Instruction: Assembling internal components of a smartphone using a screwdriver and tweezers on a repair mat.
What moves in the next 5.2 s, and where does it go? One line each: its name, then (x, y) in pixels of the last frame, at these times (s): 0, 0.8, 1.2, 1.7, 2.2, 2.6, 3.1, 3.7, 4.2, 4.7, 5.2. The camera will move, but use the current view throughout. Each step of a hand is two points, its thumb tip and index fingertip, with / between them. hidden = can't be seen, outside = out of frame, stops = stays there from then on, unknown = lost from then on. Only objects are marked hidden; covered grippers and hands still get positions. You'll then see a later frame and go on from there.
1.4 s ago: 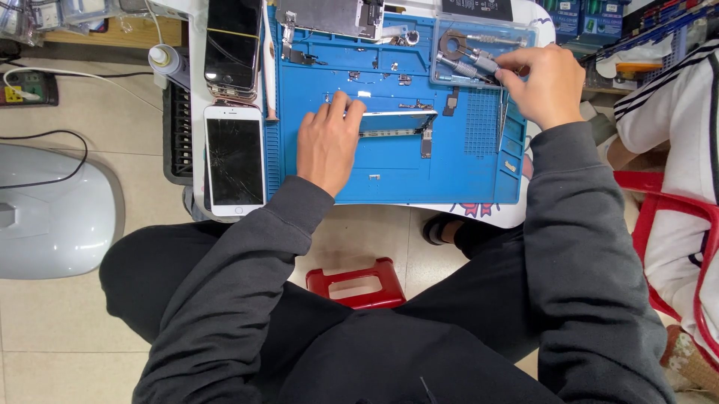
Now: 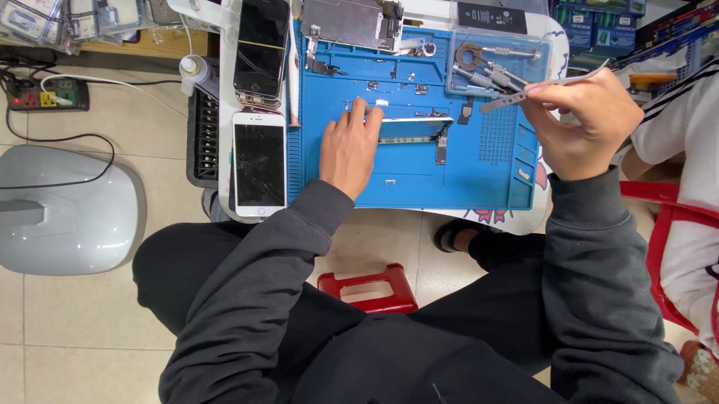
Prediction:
metal tweezers: (537, 91) (410, 147) (411, 142) (407, 147) (405, 149) (407, 148) (449, 66) (390, 49) (394, 52) stops
right hand: (523, 82)/(532, 91) (412, 152)/(408, 145) (410, 146)/(409, 142) (401, 149)/(403, 147) (400, 152)/(401, 148) (401, 153)/(400, 147) (435, 65)/(433, 70) (379, 50)/(380, 55) (381, 54)/(385, 58) (380, 56)/(386, 60) (382, 50)/(387, 55)

